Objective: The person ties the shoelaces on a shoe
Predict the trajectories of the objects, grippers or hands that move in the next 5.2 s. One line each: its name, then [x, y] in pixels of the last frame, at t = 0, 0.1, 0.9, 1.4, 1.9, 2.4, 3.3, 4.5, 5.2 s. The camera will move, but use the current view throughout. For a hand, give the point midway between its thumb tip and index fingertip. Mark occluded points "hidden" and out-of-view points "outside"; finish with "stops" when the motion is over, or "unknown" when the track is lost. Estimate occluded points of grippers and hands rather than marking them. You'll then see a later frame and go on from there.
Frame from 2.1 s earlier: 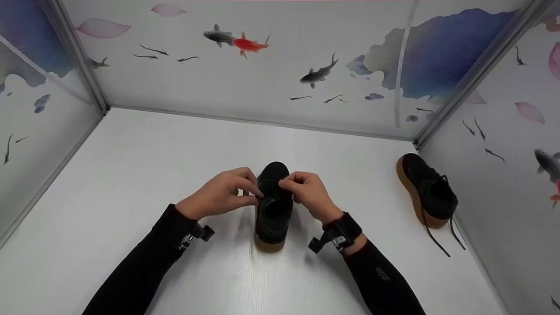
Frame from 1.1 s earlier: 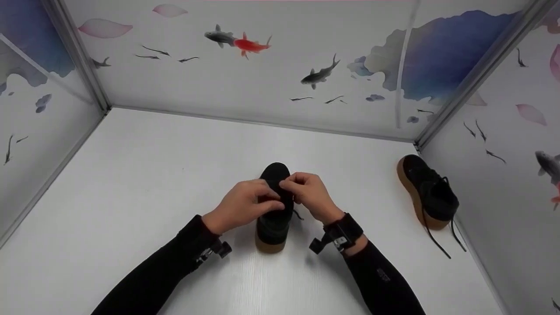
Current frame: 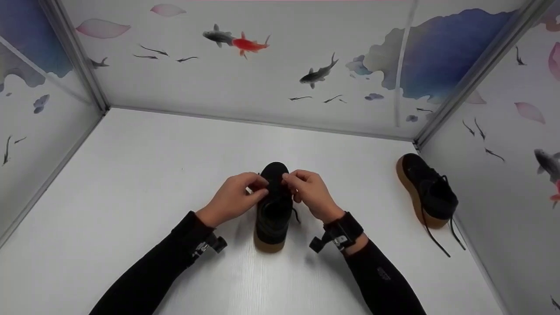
black shoelace: [277, 190] [277, 190] [280, 199] [279, 202] [283, 200] [285, 198] [284, 192] stops
left hand: [272, 189] [272, 189] [282, 198] [278, 204] stops
right hand: [287, 181] [288, 181] [283, 208] [288, 204] [297, 202] [302, 200] [298, 187] [293, 182] [293, 186]

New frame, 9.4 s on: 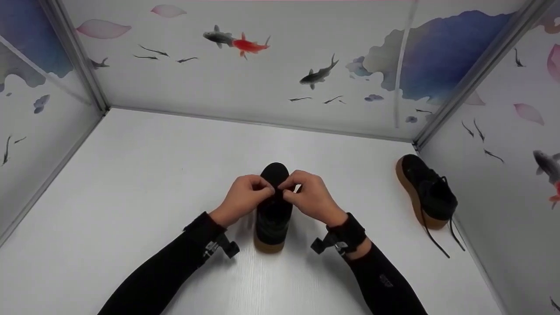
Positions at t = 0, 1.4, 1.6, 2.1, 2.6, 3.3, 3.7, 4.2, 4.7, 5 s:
left hand: [277, 191] [278, 191] [279, 192] [281, 193] [276, 193] [272, 194] [270, 195] stops

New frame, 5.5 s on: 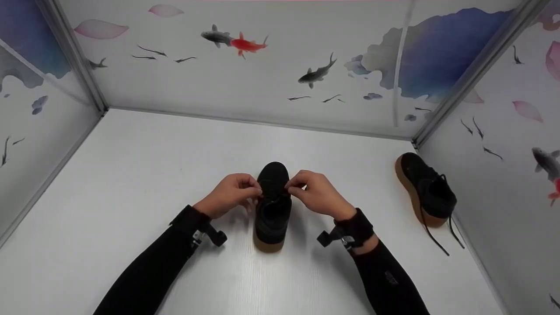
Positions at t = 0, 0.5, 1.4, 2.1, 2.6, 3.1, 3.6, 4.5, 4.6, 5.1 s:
right hand: [292, 190] [289, 189] [273, 202] [291, 193] [301, 194] [307, 188] [305, 189] stops

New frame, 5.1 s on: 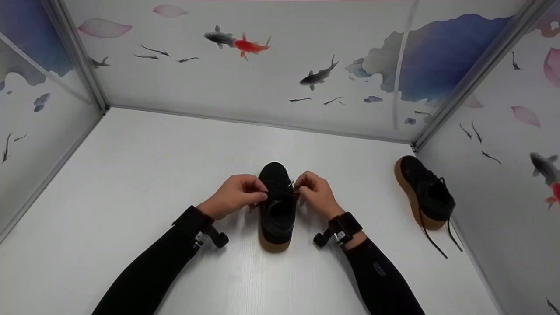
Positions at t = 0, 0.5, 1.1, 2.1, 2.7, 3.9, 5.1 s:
right hand: [303, 189] [301, 191] [303, 191] [301, 201] [311, 198] [293, 189] [304, 203]

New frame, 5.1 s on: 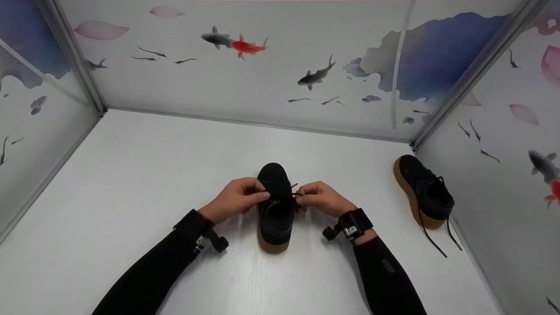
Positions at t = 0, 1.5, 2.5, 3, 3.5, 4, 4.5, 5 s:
right hand: [303, 204] [313, 199] [296, 188] [299, 187] [300, 198] [312, 202] [316, 200] [296, 205]

